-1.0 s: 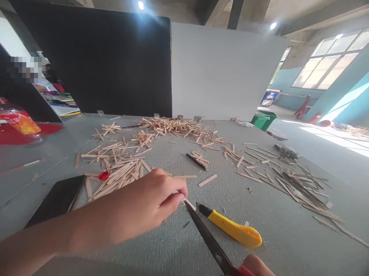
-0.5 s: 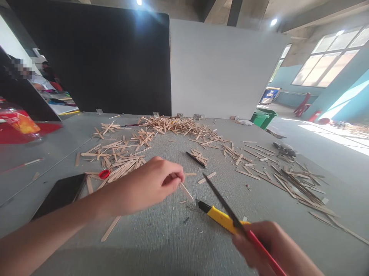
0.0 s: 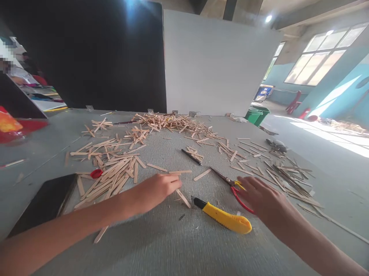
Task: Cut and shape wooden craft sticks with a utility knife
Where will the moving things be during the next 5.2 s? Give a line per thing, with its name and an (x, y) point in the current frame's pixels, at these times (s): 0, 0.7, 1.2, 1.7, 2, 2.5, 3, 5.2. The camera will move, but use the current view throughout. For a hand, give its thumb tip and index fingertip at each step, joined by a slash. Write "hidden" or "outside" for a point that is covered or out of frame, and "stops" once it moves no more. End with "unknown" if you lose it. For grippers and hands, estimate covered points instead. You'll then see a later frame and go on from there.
yellow and black utility knife: (224, 218) (230, 190) (241, 207) (242, 206) (231, 209) (226, 213) (225, 211) (235, 202)
wooden craft stick: (182, 197) (180, 202) (189, 203) (193, 197) (191, 182) (188, 184) (189, 183) (194, 184)
left hand: (173, 190)/(179, 199) (179, 195)/(183, 198) (193, 218)/(178, 203) (185, 210)/(183, 214) (189, 188)/(191, 191) (195, 190)/(195, 188) (195, 193)/(194, 194) (195, 195)/(198, 188)

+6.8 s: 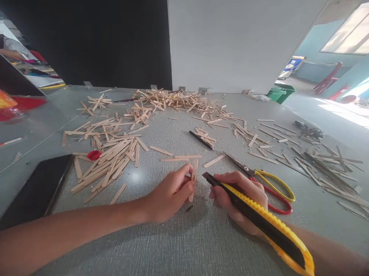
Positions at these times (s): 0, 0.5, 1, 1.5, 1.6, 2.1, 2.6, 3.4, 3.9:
yellow and black utility knife: (261, 219) (259, 219) (256, 218) (256, 220) (255, 220) (256, 225) (258, 218) (252, 225) (253, 221)
wooden craft stick: (194, 179) (197, 175) (201, 171) (201, 172) (201, 171) (199, 174) (203, 171) (192, 176) (193, 179)
left hand: (198, 179)/(193, 190) (203, 181)/(202, 184) (203, 182)/(204, 184) (206, 184)/(206, 185) (206, 184)/(207, 186) (205, 186)/(204, 187) (205, 183)/(206, 186) (204, 174)/(190, 174) (201, 168)/(194, 176)
right hand: (216, 189)/(217, 186) (214, 190)/(217, 187) (213, 191)/(215, 186) (213, 192)/(214, 188) (213, 193)/(213, 188) (212, 192)/(210, 189) (214, 190)/(212, 183) (214, 196)/(209, 190) (215, 192)/(212, 187)

